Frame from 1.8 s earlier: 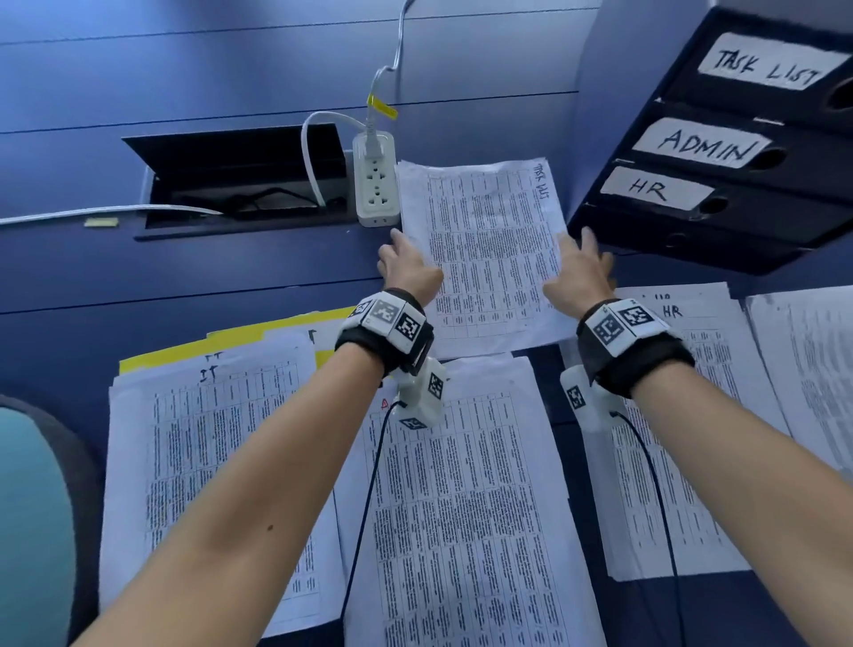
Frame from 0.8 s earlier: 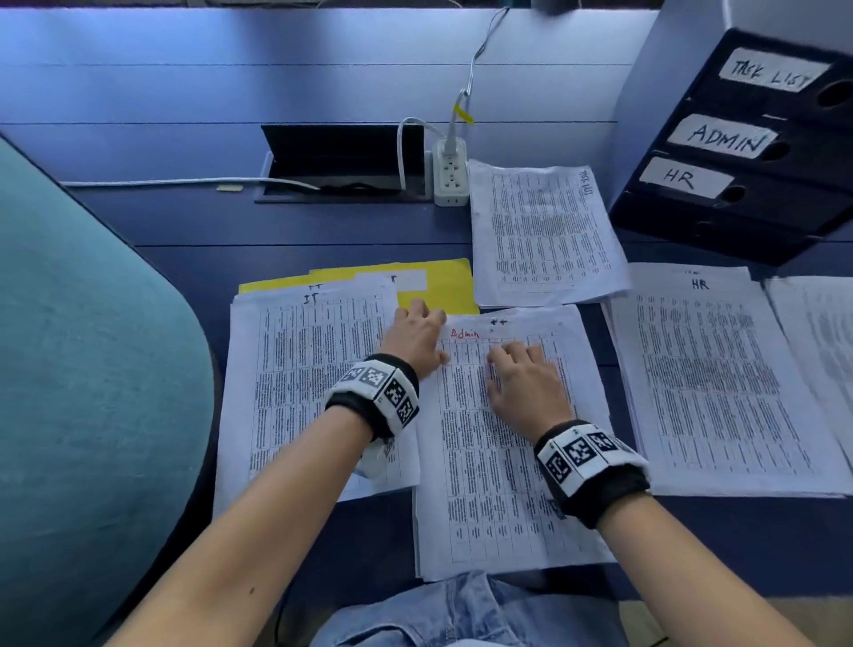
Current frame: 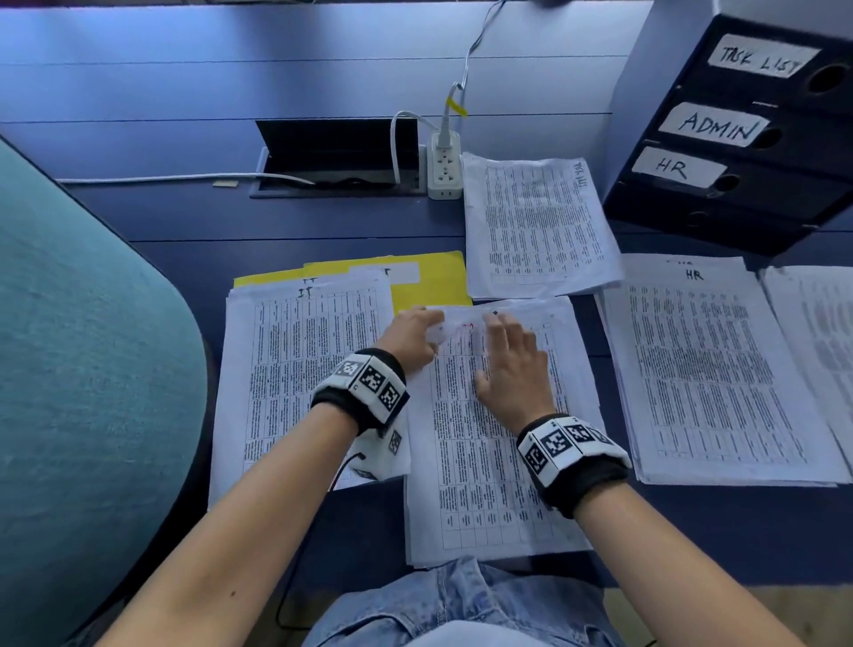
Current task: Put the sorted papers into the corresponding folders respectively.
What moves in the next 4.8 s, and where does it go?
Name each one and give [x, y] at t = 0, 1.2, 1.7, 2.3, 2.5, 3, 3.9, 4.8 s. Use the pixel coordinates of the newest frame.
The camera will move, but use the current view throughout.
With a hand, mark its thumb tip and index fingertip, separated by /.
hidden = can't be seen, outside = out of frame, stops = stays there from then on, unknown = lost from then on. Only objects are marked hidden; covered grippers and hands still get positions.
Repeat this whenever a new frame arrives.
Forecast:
printed sheet marked Admin in red: [496, 427] [567, 287] [776, 288] [837, 365] [837, 353] stops
left hand: [433, 339]/[439, 331] [515, 265]/[510, 284] [737, 293]/[724, 229] [791, 343]/[791, 320] [797, 337]/[796, 317] [649, 277]/[647, 271] [450, 366]/[428, 312] [434, 331]/[440, 329]
right hand: [480, 374]/[482, 316] [641, 227]/[719, 194] outside outside [839, 376]/[843, 340] [704, 295]/[704, 254] [471, 407]/[478, 342] [470, 412]/[479, 303]

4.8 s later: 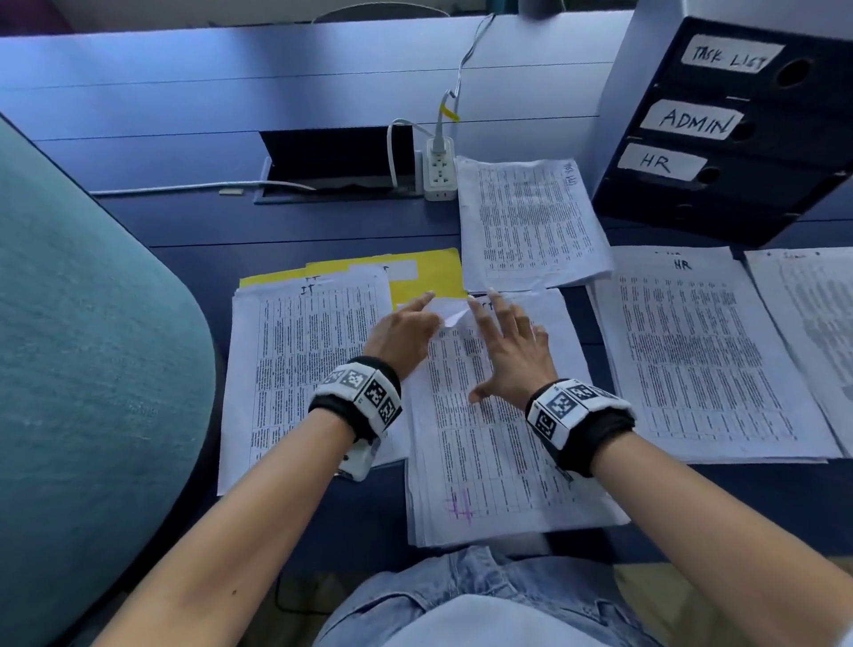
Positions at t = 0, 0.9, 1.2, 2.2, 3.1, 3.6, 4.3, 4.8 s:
bunch of printed papers marked IT: [496, 416] [499, 422] [496, 428] [501, 434] stops
left hand: [431, 322]/[437, 321] [432, 305]/[436, 316] [426, 300]/[422, 307] [424, 308]/[428, 294] [436, 326]/[428, 306] [439, 324]/[437, 294] [464, 304]/[446, 340] [435, 320]/[439, 293]
right hand: [467, 399]/[473, 294] [467, 372]/[468, 364] [477, 376]/[454, 361] [491, 386]/[483, 385] [501, 415]/[483, 393] [495, 391]/[468, 364] [479, 360]/[473, 328] [492, 400]/[470, 370]

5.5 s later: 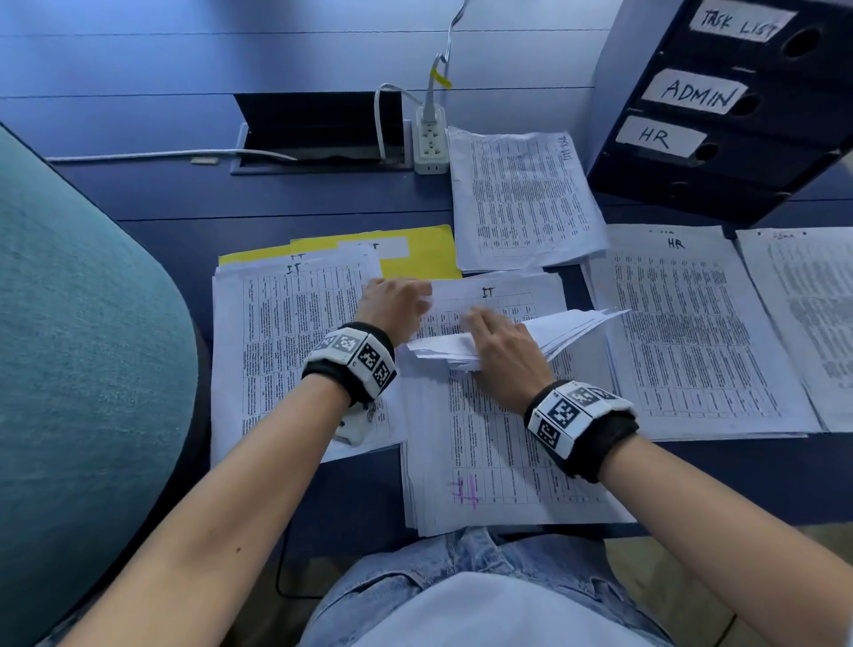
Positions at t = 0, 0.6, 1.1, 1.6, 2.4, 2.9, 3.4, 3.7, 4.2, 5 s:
bunch of printed papers marked IT: [496, 416] [497, 418] [497, 416] [498, 422] [502, 218] [529, 231] [384, 198] [329, 323] [300, 342] [300, 342]
admin paper with a black margin line: hidden hidden hidden [498, 446] [498, 446] [498, 446] [498, 446] [498, 446] [498, 446] [551, 393]
left hand: [419, 296]/[425, 302] [446, 310]/[428, 281] [427, 298]/[441, 304] [429, 300]/[425, 270] [419, 196]/[419, 182] [452, 196]/[423, 174] [294, 149]/[281, 137] [227, 262]/[207, 237] [289, 297]/[232, 244] [458, 285]/[471, 288]
right hand: [482, 357]/[461, 314] [497, 382]/[476, 360] [493, 365]/[477, 300] [510, 424]/[495, 397] [591, 201]/[593, 189] [647, 188]/[687, 185] [476, 257]/[483, 245] [401, 333]/[399, 326] [423, 327]/[425, 300] [514, 322]/[513, 262]

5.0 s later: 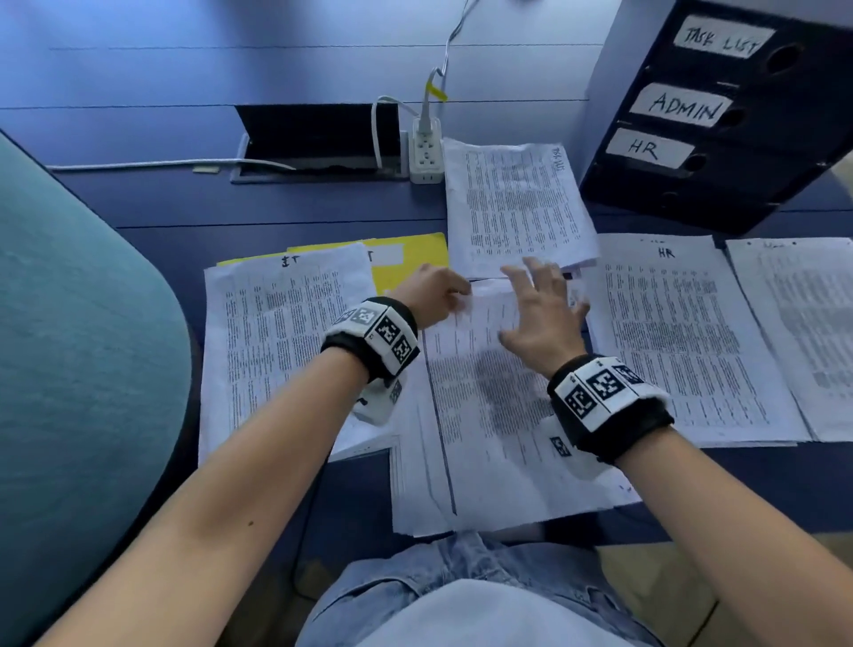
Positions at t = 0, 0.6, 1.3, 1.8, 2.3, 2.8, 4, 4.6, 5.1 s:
admin paper with a black margin line: [513, 394] [514, 432] [508, 395] [572, 273] [784, 237] [846, 329] [805, 335] stops
left hand: [449, 291]/[462, 295] [428, 288]/[436, 290] [446, 288]/[453, 298] [534, 253]/[530, 249] [688, 231]/[680, 220] [767, 309]/[759, 294] [450, 285]/[450, 281] [429, 316]/[426, 306] [444, 329]/[448, 327]
right hand: [504, 329]/[503, 270] [486, 373]/[476, 356] [488, 303]/[477, 300] [603, 191]/[605, 210] [833, 244]/outside outside [522, 321]/[516, 280] [462, 365]/[465, 328] [472, 372]/[477, 304]

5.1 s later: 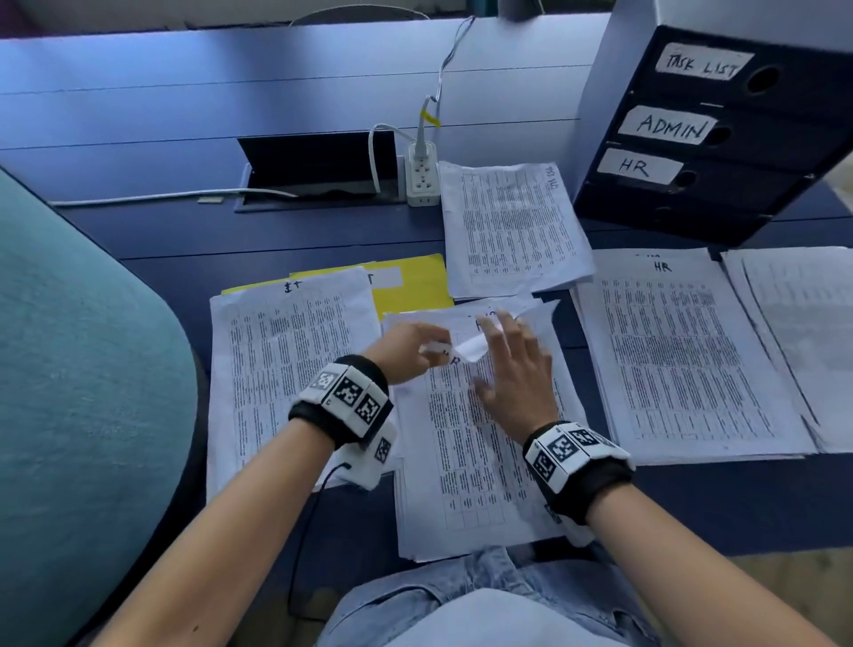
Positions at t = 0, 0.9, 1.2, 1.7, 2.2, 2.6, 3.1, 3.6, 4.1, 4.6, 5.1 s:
bunch of printed papers marked H.R: [482, 427] [510, 415] [506, 424] [486, 434] [487, 444] [486, 441] [493, 443] [493, 442] [489, 424] [488, 427] [488, 432]
left hand: [444, 350]/[448, 348] [417, 315]/[419, 315] [446, 340]/[411, 290] [424, 317]/[435, 333] [429, 341]/[426, 322] [430, 338]/[440, 349] [442, 318]/[440, 305] [448, 306]/[449, 311] [449, 294]/[430, 306] [444, 293]/[426, 306] [443, 287]/[441, 305]
right hand: [473, 392]/[476, 325] [496, 330]/[520, 291] [517, 330]/[516, 325] [549, 358]/[551, 338] [528, 380]/[535, 377] [523, 370]/[540, 370] [532, 373]/[537, 373] [531, 368]/[534, 346] [541, 361]/[556, 327] [542, 364]/[547, 343] [543, 366]/[543, 358]

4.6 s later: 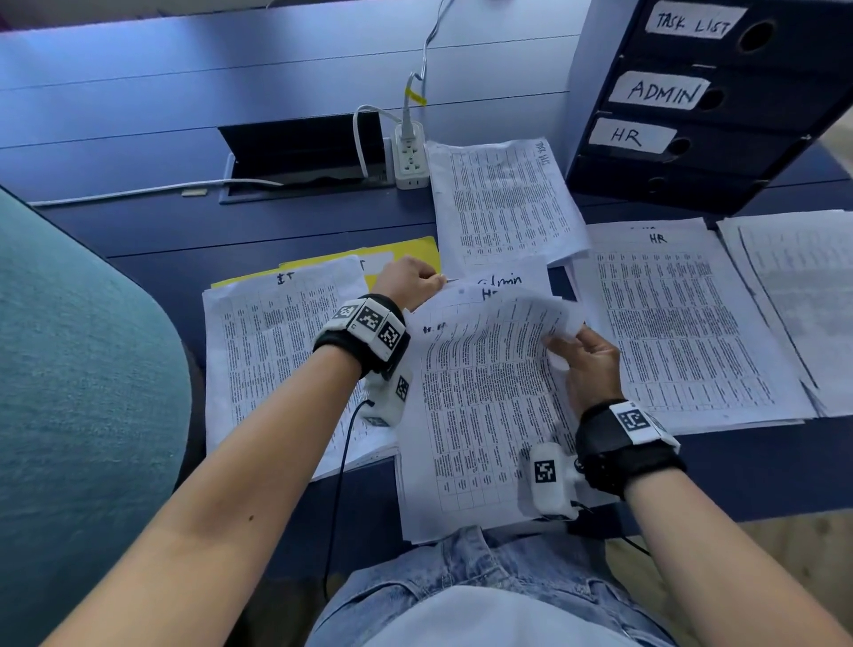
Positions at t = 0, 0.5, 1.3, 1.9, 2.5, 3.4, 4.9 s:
bunch of printed papers marked H.R: [486, 407] [487, 413] [776, 135] [729, 245] [684, 315] stops
printed papers marked Admin in black: [500, 283] [500, 283] [500, 283] [500, 283] [500, 283] [500, 283] [477, 421]
left hand: [437, 275]/[419, 289] [436, 269]/[435, 288] [628, 172]/[614, 152] [632, 245]/[615, 216] [606, 322]/[590, 317] [426, 323]/[415, 299] [421, 317]/[422, 299]
right hand: [539, 342]/[543, 321] [540, 345]/[540, 336] [844, 168]/outside [794, 253]/[797, 222] [698, 319]/[698, 294] [489, 357]/[481, 327] [500, 346]/[512, 336]

